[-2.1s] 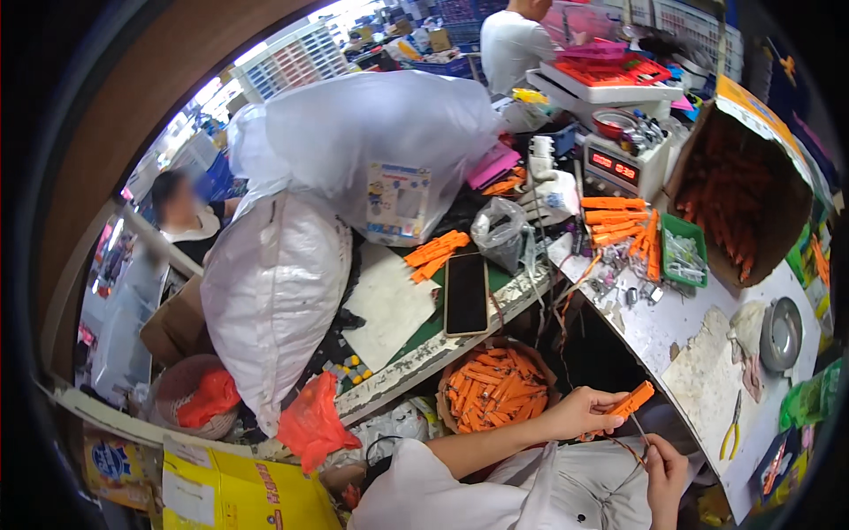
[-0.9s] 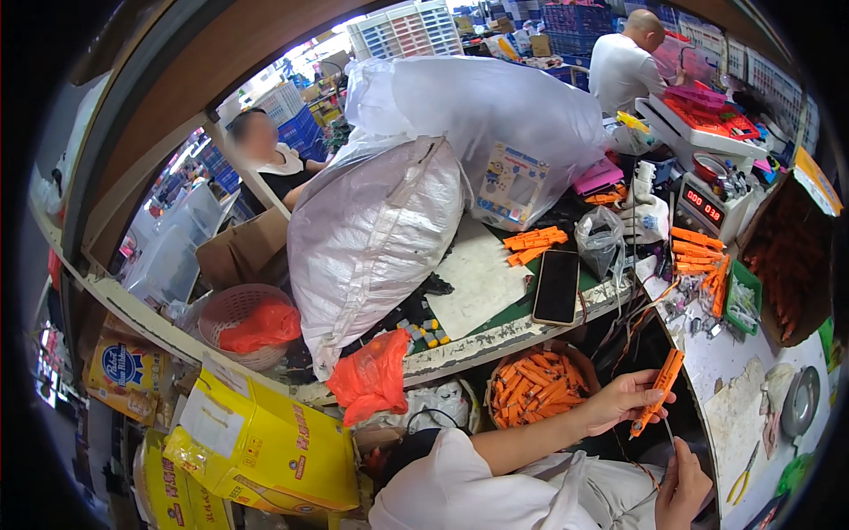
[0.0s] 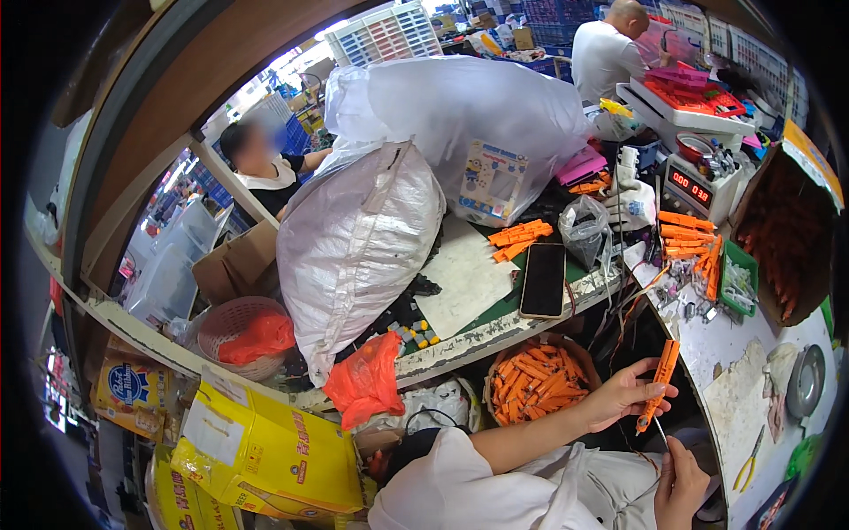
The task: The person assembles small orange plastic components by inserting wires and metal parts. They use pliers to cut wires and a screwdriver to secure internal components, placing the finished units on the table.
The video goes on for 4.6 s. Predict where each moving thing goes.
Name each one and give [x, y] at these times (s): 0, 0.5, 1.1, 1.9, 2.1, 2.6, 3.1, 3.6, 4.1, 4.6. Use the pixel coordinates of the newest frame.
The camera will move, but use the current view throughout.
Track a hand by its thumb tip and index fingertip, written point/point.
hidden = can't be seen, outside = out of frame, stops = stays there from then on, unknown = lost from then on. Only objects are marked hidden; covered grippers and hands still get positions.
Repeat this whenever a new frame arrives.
orange plastic housing with motor: [658, 386] [677, 395] [697, 410] [688, 418] [687, 415] [692, 429] [720, 414] [736, 417] [728, 430] [727, 427]
orange plastic cover half: [661, 386] [677, 397] [695, 411] [685, 420] [685, 416] [690, 431] [720, 414] [737, 416] [727, 427] [756, 411]
thin screwdriver with blue and clear handle: [666, 441] [684, 453] [687, 469] [673, 475] [674, 479] [678, 483] [725, 473] [759, 462] stops
left hand: [662, 384]/[668, 366] [679, 395]/[687, 383] [698, 418]/[702, 403] [687, 428]/[690, 413] [687, 420]/[690, 407] [689, 438]/[693, 426] [720, 411]/[726, 405] [733, 422]/[739, 406] [711, 395]/[725, 369] [708, 410]/[716, 402]
right hand: [667, 460]/[669, 442] [686, 467]/[690, 454] [697, 473]/[691, 466] [672, 496]/[685, 472] [681, 484]/[676, 477] [683, 491]/[681, 480] [743, 480]/[753, 469] [730, 439]/[746, 422] [724, 445]/[734, 430] [733, 437]/[743, 427]

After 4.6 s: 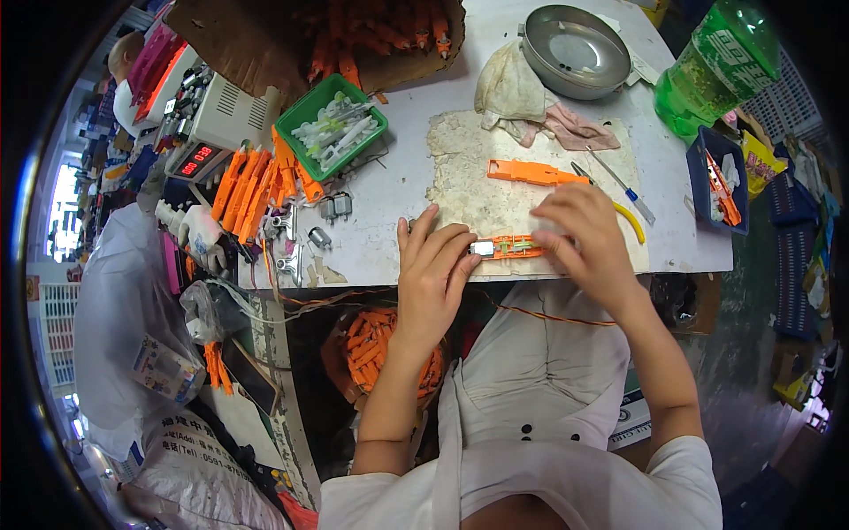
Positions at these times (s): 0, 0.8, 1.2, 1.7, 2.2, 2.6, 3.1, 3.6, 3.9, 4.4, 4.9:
gray and translucent plastic rod mechanism: [528, 245] [528, 245] [528, 245] [528, 245] [528, 245] [528, 245] [528, 245] [528, 245] [528, 245] [550, 250] [553, 254]
left hand: [472, 258]/[471, 238] [495, 270]/[502, 245] [502, 289]/[513, 263] [517, 302]/[515, 263] [518, 300]/[515, 261] [489, 287]/[487, 258] [428, 249]/[405, 224] [441, 235]/[426, 212] [463, 243]/[450, 218] [483, 262]/[483, 237] [484, 267]/[482, 243]
right hand: [542, 239]/[542, 212] [525, 264]/[523, 236] [525, 263]/[523, 239] [527, 263]/[523, 239] [529, 264]/[523, 240] [555, 265]/[556, 230] [708, 505]/[725, 511] outside outside [580, 256]/[591, 241] [585, 262]/[595, 254]

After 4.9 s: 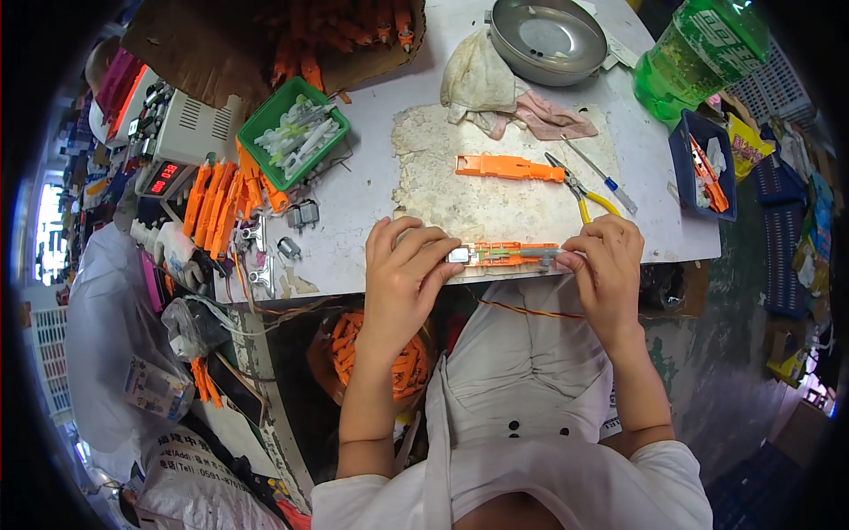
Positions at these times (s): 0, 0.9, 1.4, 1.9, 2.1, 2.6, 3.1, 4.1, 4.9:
gray and translucent plastic rod mechanism: [528, 252] [526, 254] [525, 258] [521, 255] [519, 254] [518, 246] [520, 244] [507, 242] [506, 242]
left hand: [457, 267]/[454, 243] [450, 264]/[449, 242] [446, 266]/[443, 248] [443, 264]/[440, 247] [440, 264]/[440, 246] [475, 264]/[476, 246] [482, 256]/[483, 240] stops
right hand: [563, 256]/[574, 248] [562, 262]/[573, 254] [559, 266]/[574, 259] [555, 265]/[567, 257] [550, 264]/[561, 256] [550, 247]/[560, 244] [551, 246]/[560, 243] [508, 264]/[513, 236] [505, 267]/[513, 233]

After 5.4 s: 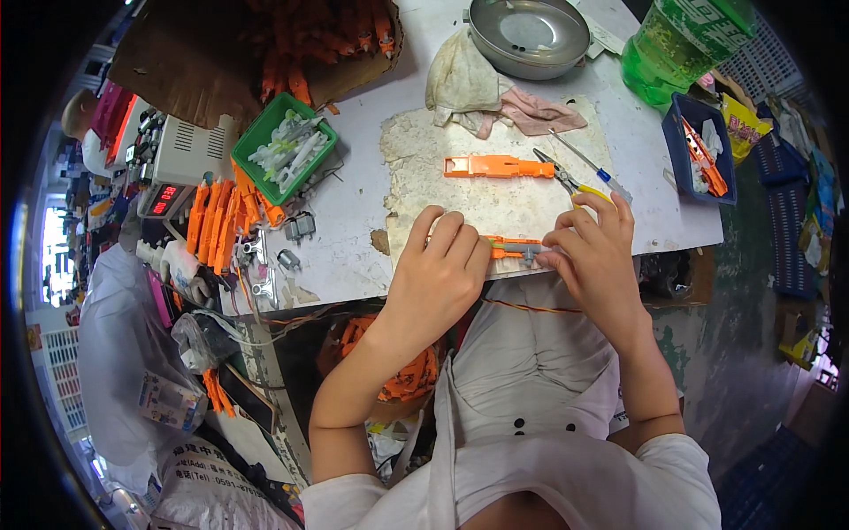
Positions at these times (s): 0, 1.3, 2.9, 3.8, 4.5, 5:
orange plastic housing with motor: [503, 248] [507, 246] [492, 237] [473, 232] [474, 232] [481, 233]
left hand: [473, 263]/[475, 247] [478, 259]/[480, 241] [465, 242]/[469, 227] [358, 163]/[353, 155] [274, 117]/[272, 109] [449, 243]/[450, 228]
right hand: [547, 259]/[555, 245] [565, 230]/[561, 236] [493, 252]/[489, 221] stops

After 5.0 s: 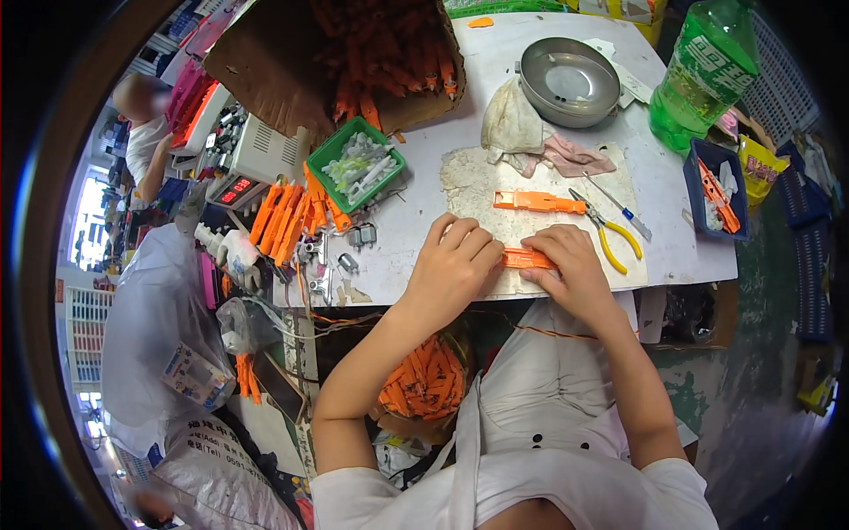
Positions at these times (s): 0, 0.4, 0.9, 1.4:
left hand: [493, 264]/[495, 251] [490, 261]/[492, 248] [344, 149]/[339, 144] [397, 252]/[437, 231]

